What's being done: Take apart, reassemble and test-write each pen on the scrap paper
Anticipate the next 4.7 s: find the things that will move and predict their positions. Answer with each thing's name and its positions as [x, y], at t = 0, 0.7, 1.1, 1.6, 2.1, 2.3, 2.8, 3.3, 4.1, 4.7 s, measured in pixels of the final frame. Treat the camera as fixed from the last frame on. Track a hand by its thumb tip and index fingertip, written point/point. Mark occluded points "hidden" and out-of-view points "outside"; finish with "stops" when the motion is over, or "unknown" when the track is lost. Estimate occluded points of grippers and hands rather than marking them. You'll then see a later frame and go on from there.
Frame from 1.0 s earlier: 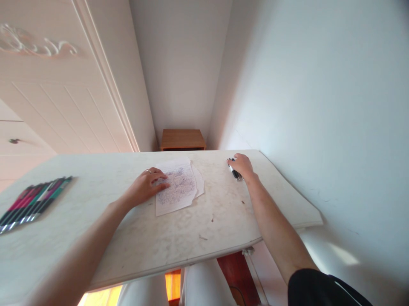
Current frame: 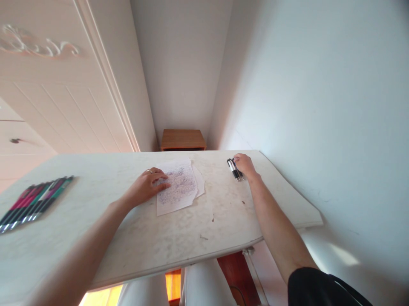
green pen (barrel): [49, 196] [49, 196] [49, 196] [45, 193] [41, 189] [48, 189] [66, 179] [147, 169] [174, 166] [172, 165]
left hand: [170, 183]/[169, 180] [170, 183]/[170, 178] [155, 171]/[158, 172] [77, 185]/[73, 181] [55, 192]/[65, 194] [65, 192]/[68, 196] [63, 184]/[69, 181] [150, 166]/[149, 167] [176, 164]/[165, 151] [172, 161]/[162, 157]
right hand: [236, 159]/[232, 159] [235, 155]/[230, 156] [206, 165]/[202, 169] [201, 170]/[198, 173] [201, 171]/[198, 173] [201, 170]/[198, 173] [201, 171]/[198, 172] [201, 170]/[198, 173] [186, 178]/[179, 173] [187, 178]/[185, 179]

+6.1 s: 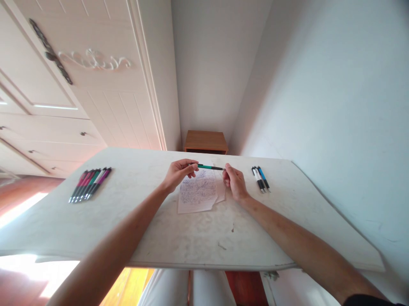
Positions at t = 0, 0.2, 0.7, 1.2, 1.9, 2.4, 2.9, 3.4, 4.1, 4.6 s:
left hand: [198, 165]/[199, 164] [194, 162]/[197, 161] [194, 161]/[192, 175] [196, 162]/[194, 165] [196, 165]/[193, 162] [192, 161]/[191, 176] [195, 164]/[192, 173] [197, 169]/[194, 169] [196, 168]/[193, 170] [198, 173]/[194, 163]

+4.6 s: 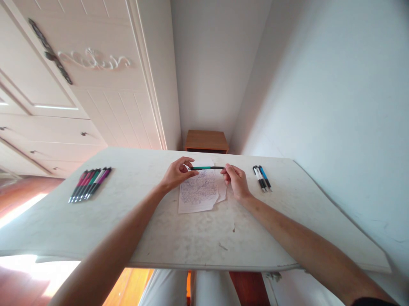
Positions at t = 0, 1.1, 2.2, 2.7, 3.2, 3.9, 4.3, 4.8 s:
green pen (barrel): [204, 167] [189, 163] [185, 165] [185, 168] [185, 172] [182, 171] stops
black pen grip section: hidden [220, 165] [224, 168] [228, 167] [220, 169] [207, 174] stops
left hand: [198, 172]/[194, 163] [181, 157]/[182, 163] [179, 159]/[181, 161] [179, 166]/[180, 167] [182, 170]/[180, 168] [206, 178]/[208, 173] [208, 177]/[209, 174] [203, 175]/[207, 178]
right hand: [226, 164]/[222, 174] [229, 163]/[226, 172] [232, 163]/[230, 173] [237, 163]/[237, 174] [227, 166]/[229, 176] [216, 174]/[215, 178] [219, 169]/[218, 182] [215, 176]/[215, 182]

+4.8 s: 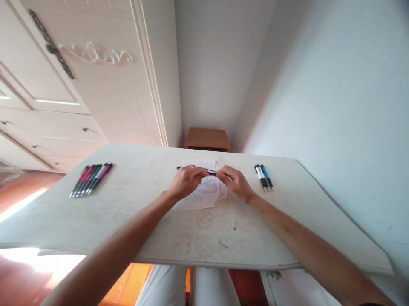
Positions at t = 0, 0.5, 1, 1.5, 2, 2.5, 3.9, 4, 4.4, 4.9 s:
black pen grip section: [212, 173] [210, 171] [210, 173] [208, 175] [200, 173] [198, 179] stops
left hand: [204, 172]/[209, 175] [202, 170]/[206, 173] [204, 173]/[206, 175] [205, 170]/[199, 183] [197, 172]/[197, 173] [196, 178]/[194, 174] [201, 170]/[203, 159] [201, 170]/[203, 166] [196, 167]/[198, 167] [196, 170]/[197, 169]
right hand: [217, 174]/[216, 180] [219, 170]/[215, 174] [216, 175]/[216, 174] [218, 176]/[215, 176] [228, 167]/[223, 168] [228, 171]/[220, 168] [220, 170]/[217, 170] [219, 171]/[216, 171] [225, 171]/[223, 171] [227, 173]/[226, 176]

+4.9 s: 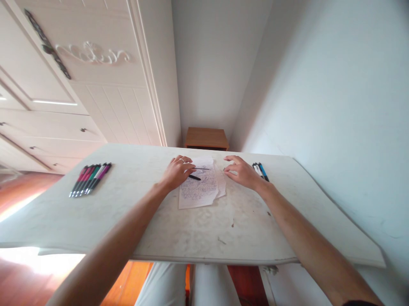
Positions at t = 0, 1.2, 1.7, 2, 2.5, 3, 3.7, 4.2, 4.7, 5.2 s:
black pen grip section: [195, 178] [195, 178] [195, 178] [195, 178] [194, 176] [187, 156] [192, 177] stops
left hand: [195, 169]/[196, 168] [170, 164]/[174, 167] [175, 164]/[181, 165] [188, 168]/[189, 163] [195, 177]/[196, 176] [189, 158]/[188, 156] [193, 171]/[192, 170] [190, 168]/[193, 169] [204, 174]/[202, 175] [206, 175]/[202, 174]
right hand: [226, 172]/[224, 174] [232, 163]/[239, 173] [232, 163]/[239, 173] [231, 163]/[238, 173] [232, 162]/[238, 174] [232, 163]/[237, 174] [228, 163]/[232, 172] [206, 168]/[202, 168] [205, 167]/[204, 169] [209, 162]/[207, 165]

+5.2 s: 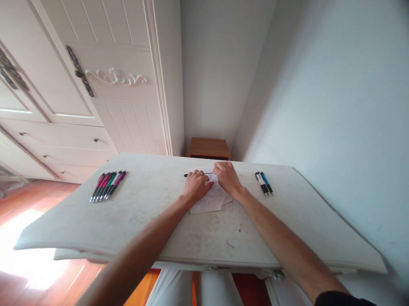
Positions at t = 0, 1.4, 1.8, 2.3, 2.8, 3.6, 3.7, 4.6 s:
green pen (barrel): [187, 175] [187, 175] [187, 175] hidden hidden hidden hidden [196, 171]
thin ink refill: [210, 173] [218, 159] [220, 165] [215, 168] [217, 167] [215, 168] [215, 168] [221, 165]
left hand: [213, 183]/[209, 182] [209, 172]/[212, 174] [200, 168]/[200, 167] [204, 168]/[204, 169] [203, 168]/[204, 169] [205, 169]/[205, 169] [205, 169]/[205, 168] [194, 172]/[193, 172]
right hand: [215, 171]/[214, 173] [226, 164]/[225, 160] [227, 165]/[222, 166] [224, 167]/[219, 168] [224, 166]/[219, 168] [223, 166]/[219, 169] [222, 166]/[219, 169] [226, 165]/[223, 167]

